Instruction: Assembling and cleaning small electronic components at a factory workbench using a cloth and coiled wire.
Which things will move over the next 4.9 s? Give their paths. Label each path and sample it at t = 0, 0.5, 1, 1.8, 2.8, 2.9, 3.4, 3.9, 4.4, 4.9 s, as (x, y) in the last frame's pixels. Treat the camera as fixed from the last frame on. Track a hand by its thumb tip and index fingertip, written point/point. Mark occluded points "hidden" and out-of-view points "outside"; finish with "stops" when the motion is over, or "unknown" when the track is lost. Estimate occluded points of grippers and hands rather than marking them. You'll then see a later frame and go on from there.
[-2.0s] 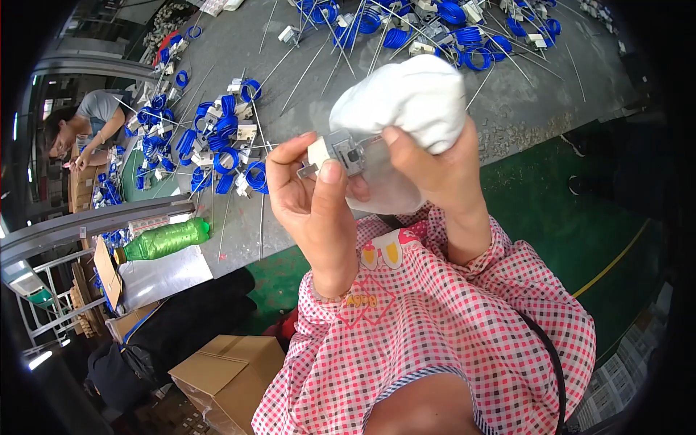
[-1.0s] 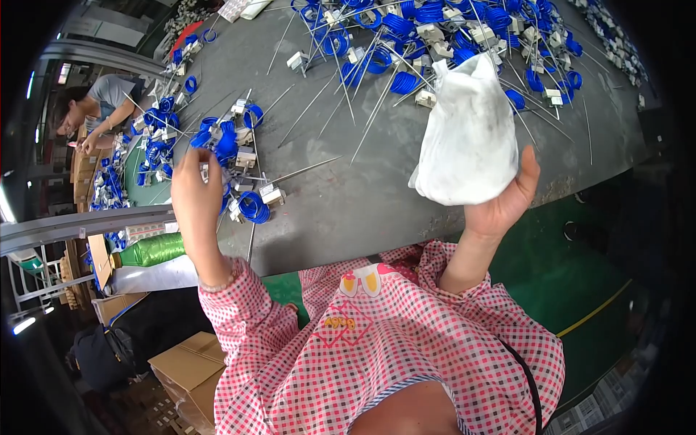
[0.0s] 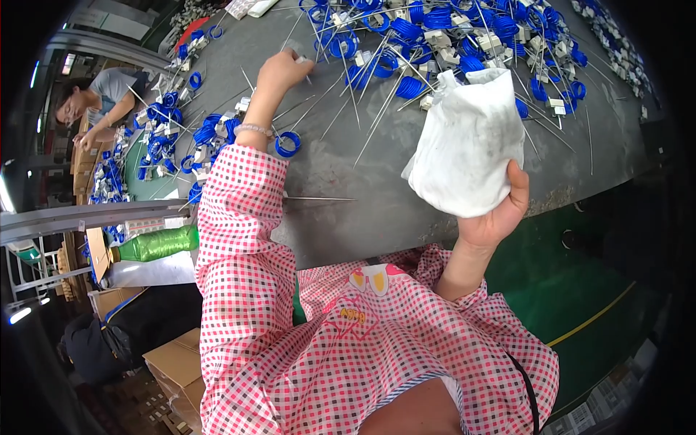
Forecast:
white cleaning cloth: (468, 144) (463, 139) (460, 138) (460, 143) (332, 208) (333, 208) (361, 202) (365, 197) (433, 169) (381, 195)
thermostat with blue coiled wire: hidden (337, 33) (328, 39) (233, 110) (281, 200) (281, 200) (269, 190) (266, 178) (315, 207) (328, 199)
thermostat with blue coiled wire: (296, 52) (304, 73) (314, 100) stops
left hand: (310, 63)/(293, 60) (340, 67)/(334, 51) (323, 42)/(318, 29) (249, 131)/(226, 89) (311, 209)/(276, 178) (310, 208)/(274, 177) (282, 210)/(269, 169) (291, 192)/(259, 163) (307, 219)/(305, 184) (330, 225)/(325, 187)
right hand: (519, 169)/(500, 125) (509, 161)/(491, 119) (506, 158)/(490, 118) (511, 166)/(484, 117) (310, 230)/(306, 206) (309, 232)/(306, 209) (382, 219)/(387, 176) (386, 201)/(394, 168) (443, 172)/(454, 139) (352, 221)/(359, 189)

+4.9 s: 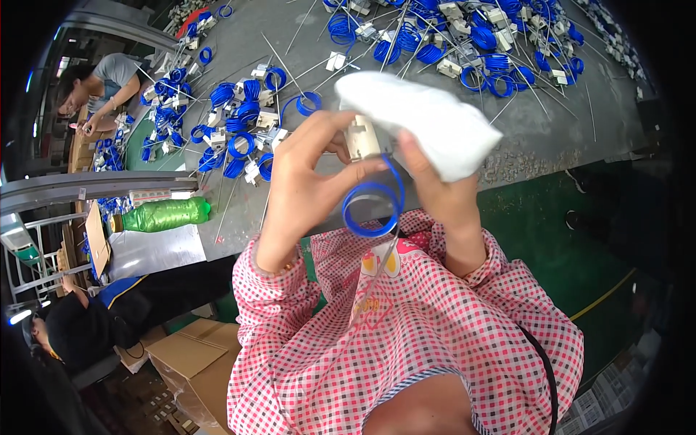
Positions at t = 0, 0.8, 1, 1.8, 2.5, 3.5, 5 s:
white cleaning cloth: (426, 120) (421, 124) (415, 129) (414, 125) (405, 125) (413, 118) (433, 112)
thermostat with blue coiled wire: (363, 138) (360, 137) (350, 135) (352, 135) (339, 134) (313, 118) (364, 134)
left hand: (364, 167)/(362, 125) (375, 155)/(342, 111) (369, 150)/(333, 109) (369, 151)/(329, 108) (358, 144)/(321, 105) (326, 134)/(293, 101) (366, 155)/(332, 107)
right hand: (397, 148)/(404, 114) (404, 150)/(414, 110) (391, 164)/(388, 135) (387, 159)/(382, 141) (372, 161)/(378, 126) (406, 139)/(407, 115) (419, 137)/(444, 93)

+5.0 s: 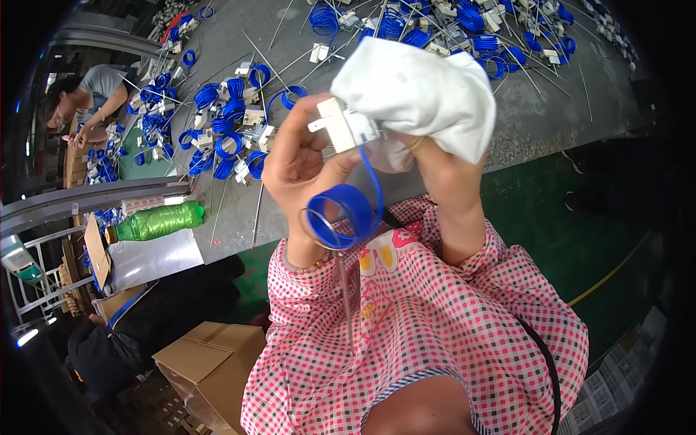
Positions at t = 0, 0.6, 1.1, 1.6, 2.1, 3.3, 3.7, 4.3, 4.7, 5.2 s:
white cleaning cloth: (419, 96) (445, 101) (438, 92) (444, 97) (498, 89) (492, 94) (462, 75) (428, 102) (448, 104) (404, 172)
thermostat with blue coiled wire: (348, 123) (294, 131) (339, 172) (157, 125) (192, 100) hidden hidden hidden hidden hidden
thermostat with blue coiled wire: (320, 52) (320, 52) (320, 52) (320, 52) (320, 52) outside outside (323, 163) (250, 170) (271, 151)
thermostat with blue coiled wire: hidden hidden hidden (347, 19) (347, 19) (326, 13) outside (386, 109) (406, 102) (399, 119)
left hand: (351, 145)/(312, 98) (308, 147)/(273, 101) (332, 185)/(346, 190) (174, 125)/(133, 118) (178, 99)/(186, 80) outside outside (377, 190)/(315, 119) (198, 188)/(259, 139) (204, 151)/(285, 120)
right hand: (405, 123)/(428, 76) (408, 124)/(463, 77) (437, 104)/(443, 64) (494, 74)/(489, 58) (554, 89)/(540, 68) (537, 89)/(527, 71) (465, 81)/(469, 59) (395, 127)/(397, 84) (410, 123)/(416, 89) (416, 112)/(386, 100)

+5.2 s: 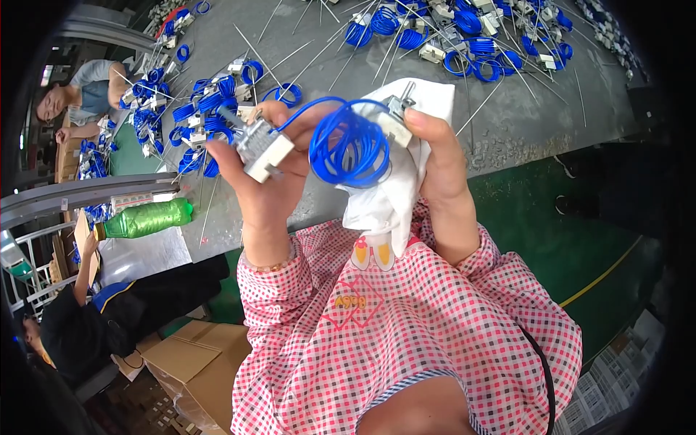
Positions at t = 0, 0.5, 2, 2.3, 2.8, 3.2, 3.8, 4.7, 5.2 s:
white cleaning cloth: (397, 174) (452, 104) (400, 138) (395, 160) (387, 182) (390, 173) (403, 149) (397, 150) (390, 152)
thermostat with blue coiled wire: (263, 149) (260, 202) (390, 181) (388, 195) (384, 188) (387, 182) (393, 141) (383, 147) (376, 161)
thermostat with blue coiled wire: (394, 120) (417, 87) hidden hidden (348, 148) (350, 143) (261, 124) (295, 115) (318, 122)
left hand: (195, 147)/(278, 118) (267, 219)/(253, 151) (409, 218)/(385, 148) (392, 221)/(381, 169) (319, 151)/(304, 126) (361, 169)/(322, 116) (221, 131)/(226, 107) (293, 138)/(265, 83) (340, 149)/(282, 100)
right hand: (411, 114)/(381, 101) (423, 112)/(432, 76) (454, 164)/(373, 140) (407, 177)/(352, 141) (386, 157)/(351, 135) (390, 154)/(358, 127) (392, 125)/(394, 98) (387, 132)/(383, 113) (388, 136)/(373, 115)

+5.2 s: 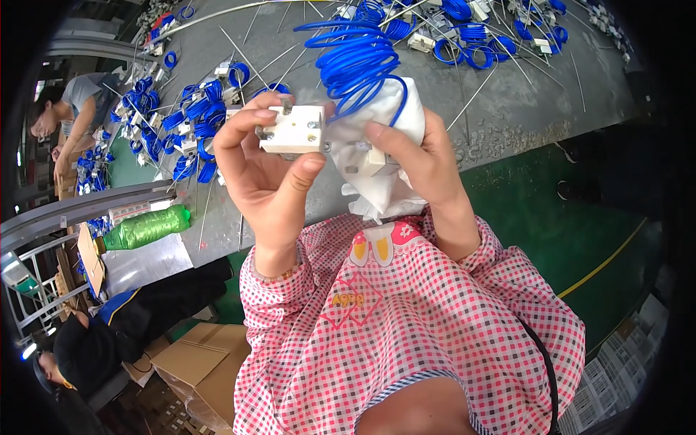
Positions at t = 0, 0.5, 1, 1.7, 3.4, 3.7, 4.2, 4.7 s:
white cleaning cloth: (378, 150) (368, 164) (379, 132) (385, 142) (398, 153) (403, 155) (403, 178) (408, 182)
thermostat with blue coiled wire: (364, 161) (355, 159) (349, 134) (306, 126) (345, 110) (334, 114) (327, 102) (320, 100)
thermostat with blue coiled wire: (294, 129) (310, 117) (314, 100) (303, 89) (398, 78) (401, 84) (390, 100) (400, 83)
left hand: (322, 154)/(260, 107) (344, 141)/(284, 110) (379, 155)/(296, 93) (283, 135)/(287, 85) (293, 114)/(343, 74) (346, 123)/(335, 86) (338, 105)/(322, 74) (340, 113)/(338, 96)
right hand: (375, 134)/(359, 113) (382, 123)/(338, 106) (412, 104)/(347, 85) (418, 92)/(386, 87) (413, 98)/(417, 72) (424, 98)/(426, 73) (429, 101)/(407, 83) (441, 156)/(432, 95)

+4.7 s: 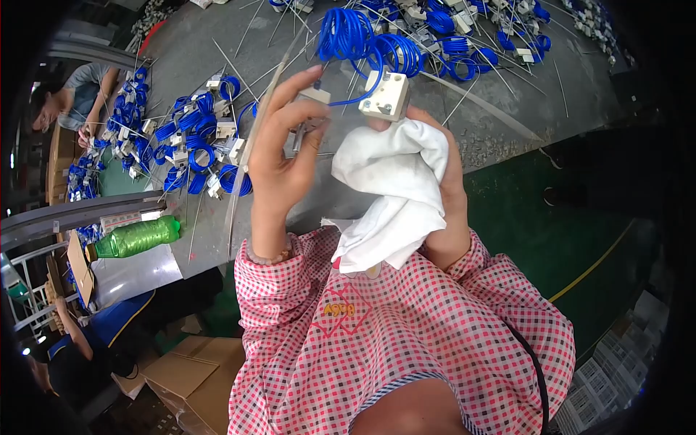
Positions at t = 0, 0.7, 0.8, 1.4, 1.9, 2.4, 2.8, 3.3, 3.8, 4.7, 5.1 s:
white cleaning cloth: (391, 190) (381, 169) (379, 169) (453, 62) (438, 55) (319, 100) (343, 146) (340, 102) (331, 101) (297, 101) (278, 119)
thermostat with blue coiled wire: (308, 112) (297, 117) (301, 115) (220, 131) (199, 154) (284, 157) (314, 175) (260, 146) (317, 131) (281, 138) (249, 147)
left hand: (327, 125)/(326, 108) (319, 130)/(296, 92) (326, 129)/(292, 87) (226, 126)/(218, 115) (191, 149)/(198, 128) (318, 159)/(299, 137) (337, 186)/(319, 158) (207, 153)/(255, 121) (318, 133)/(302, 123) (300, 151)/(265, 135) (269, 155)/(234, 148)
right hand: (423, 164)/(415, 107) (402, 109)/(392, 89) (399, 112)/(396, 88) outside (490, 38)/(472, 4) (387, 49)/(328, 48) (363, 101)/(327, 109) (377, 103)/(356, 84) (346, 133)/(324, 138) (317, 128)/(304, 109) (298, 146)/(285, 124)

